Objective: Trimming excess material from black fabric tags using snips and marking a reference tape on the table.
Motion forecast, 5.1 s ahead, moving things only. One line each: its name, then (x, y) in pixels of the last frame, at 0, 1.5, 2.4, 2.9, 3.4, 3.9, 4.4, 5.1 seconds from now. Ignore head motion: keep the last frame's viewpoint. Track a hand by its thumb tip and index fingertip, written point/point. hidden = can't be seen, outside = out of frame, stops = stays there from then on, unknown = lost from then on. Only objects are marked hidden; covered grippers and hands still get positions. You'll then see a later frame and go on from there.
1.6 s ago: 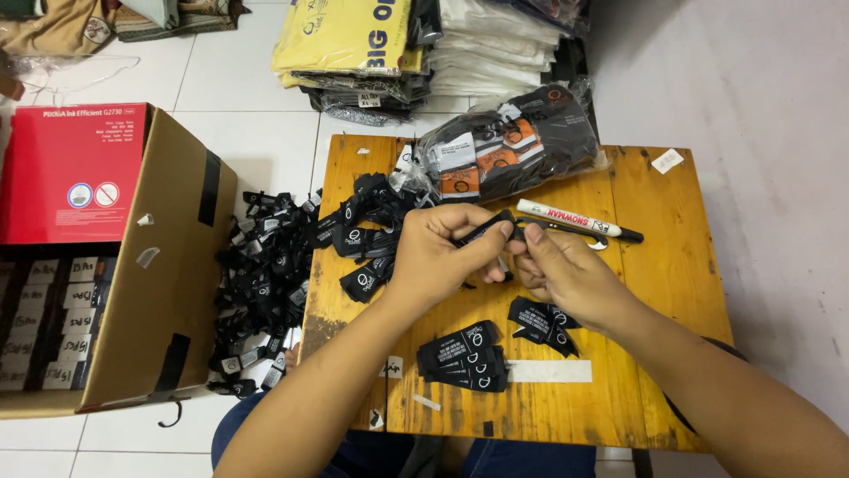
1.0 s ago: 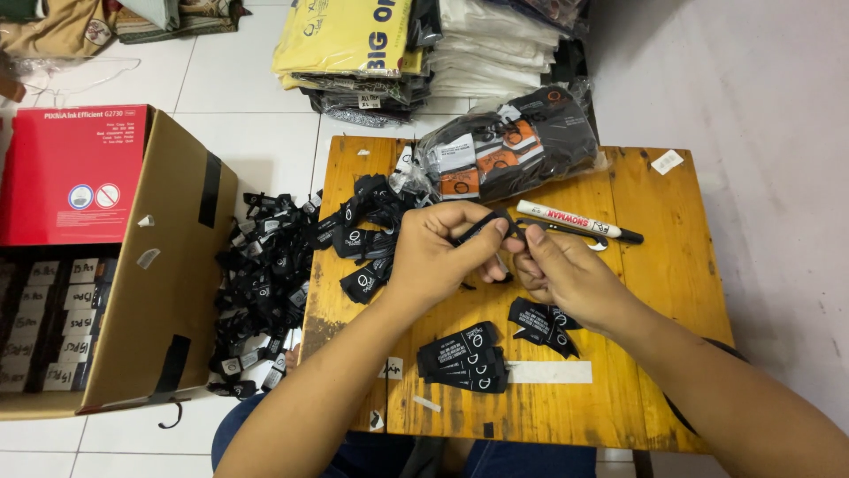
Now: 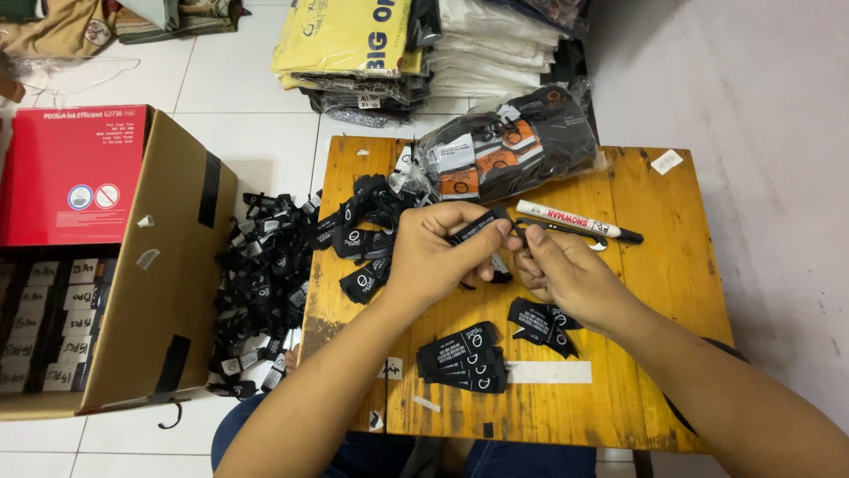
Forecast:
right hand: (536, 218)/(535, 272) (537, 217)/(521, 265) (538, 220)/(516, 259) (537, 223)/(521, 266) (542, 221)/(519, 262) (540, 223)/(513, 262) (539, 219)/(523, 268) (537, 215)/(527, 271)

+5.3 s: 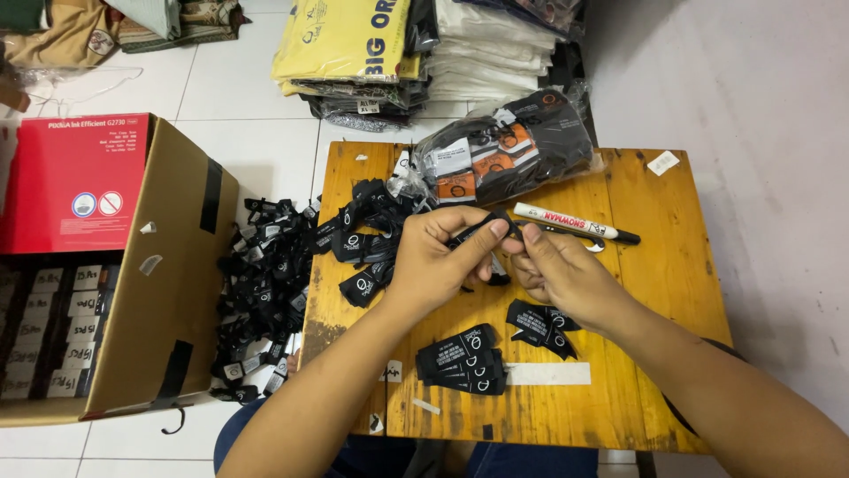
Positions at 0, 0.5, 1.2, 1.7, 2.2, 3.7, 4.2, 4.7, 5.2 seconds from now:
black fabric tag with white print: (476, 230) (476, 229) (476, 230) (479, 231) (480, 231) (484, 236) (485, 236) (473, 215) (452, 197)
red-handled thread snips: (517, 232) (517, 232) (520, 234) (518, 234) (521, 234) (522, 236) (521, 236) (563, 216) (534, 252)
left hand: (504, 226)/(510, 225) (504, 226)/(510, 225) (505, 227)/(509, 224) (508, 228)/(512, 226) (511, 228)/(513, 227) (515, 236)/(515, 230) (516, 236)/(513, 231) (492, 212)/(502, 211) (475, 189)/(485, 193)
right hand: (533, 221)/(519, 270) (534, 224)/(511, 266) (536, 224)/(508, 258) (533, 226)/(507, 262) (537, 223)/(510, 264) (537, 226)/(513, 265) (535, 226)/(513, 263) (572, 200)/(545, 227) (547, 241)/(543, 234)

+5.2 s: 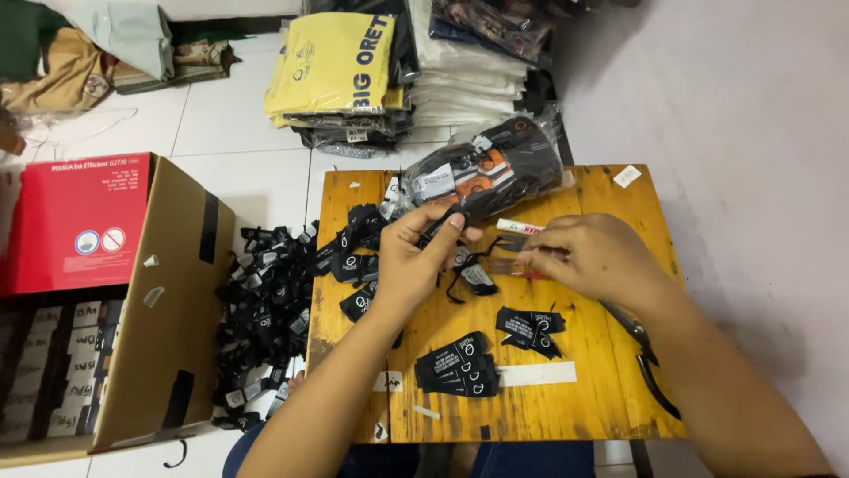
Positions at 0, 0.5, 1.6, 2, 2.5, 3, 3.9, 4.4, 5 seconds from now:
black fabric tag with white print: (442, 224) (448, 229) (470, 243) (470, 250) (467, 248) (455, 240) (462, 247) stops
black thread snips: (523, 244) hidden (516, 250) (518, 258) (518, 262) (530, 254) (513, 262) stops
white marker with black cap: (543, 231) (564, 214) (556, 215) stops
left hand: (461, 216)/(470, 219) (472, 226)/(478, 224) (491, 240)/(493, 232) (492, 249)/(496, 241) (492, 249)/(497, 247) (478, 235)/(484, 234) (493, 240)/(494, 237) stops
right hand: (529, 256)/(526, 250) (540, 253)/(542, 253) (530, 237)/(520, 277) (527, 244)/(518, 285) (525, 247)/(520, 288) (512, 257)/(517, 262) (523, 253)/(511, 282) (517, 248)/(510, 282) (516, 246)/(512, 281)

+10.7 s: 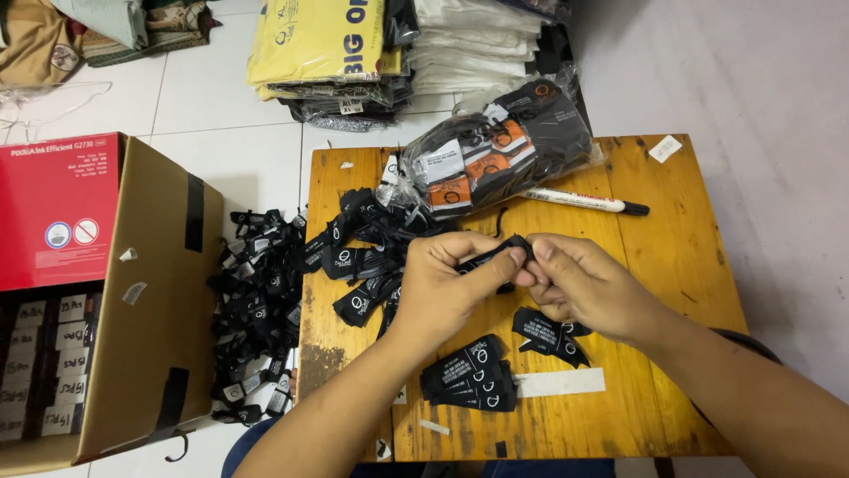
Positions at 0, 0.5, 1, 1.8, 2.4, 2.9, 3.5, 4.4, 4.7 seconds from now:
black fabric tag with white print: (491, 254) (490, 253) (490, 255) (477, 241) (485, 246) (486, 249) stops
left hand: (530, 252)/(528, 249) (530, 252)/(528, 250) (530, 252)/(530, 248) (506, 238)/(510, 234) (520, 242)/(519, 237) (520, 244)/(519, 242) stops
right hand: (542, 241)/(545, 286) (540, 237)/(544, 283) (538, 240)/(545, 285) (555, 233)/(532, 266) (542, 238)/(532, 275) (546, 232)/(525, 270) stops

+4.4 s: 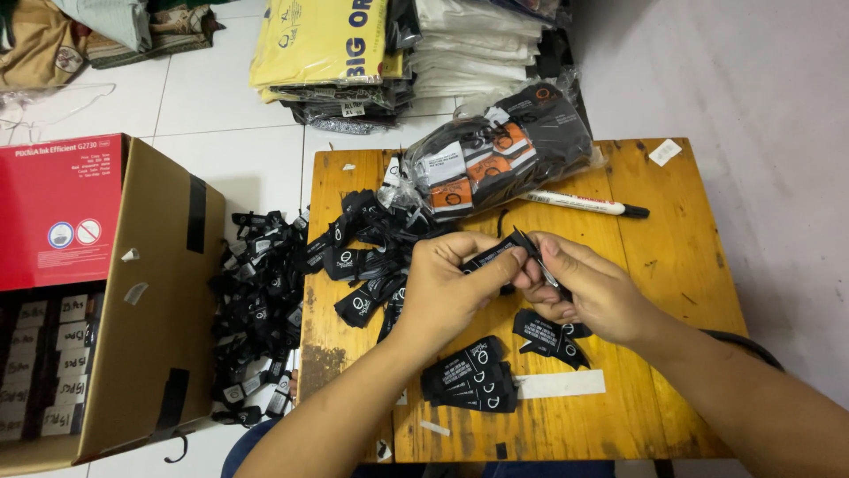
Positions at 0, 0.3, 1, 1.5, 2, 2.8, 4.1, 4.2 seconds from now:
black fabric tag with white print: (492, 254) (492, 253) (478, 243) stops

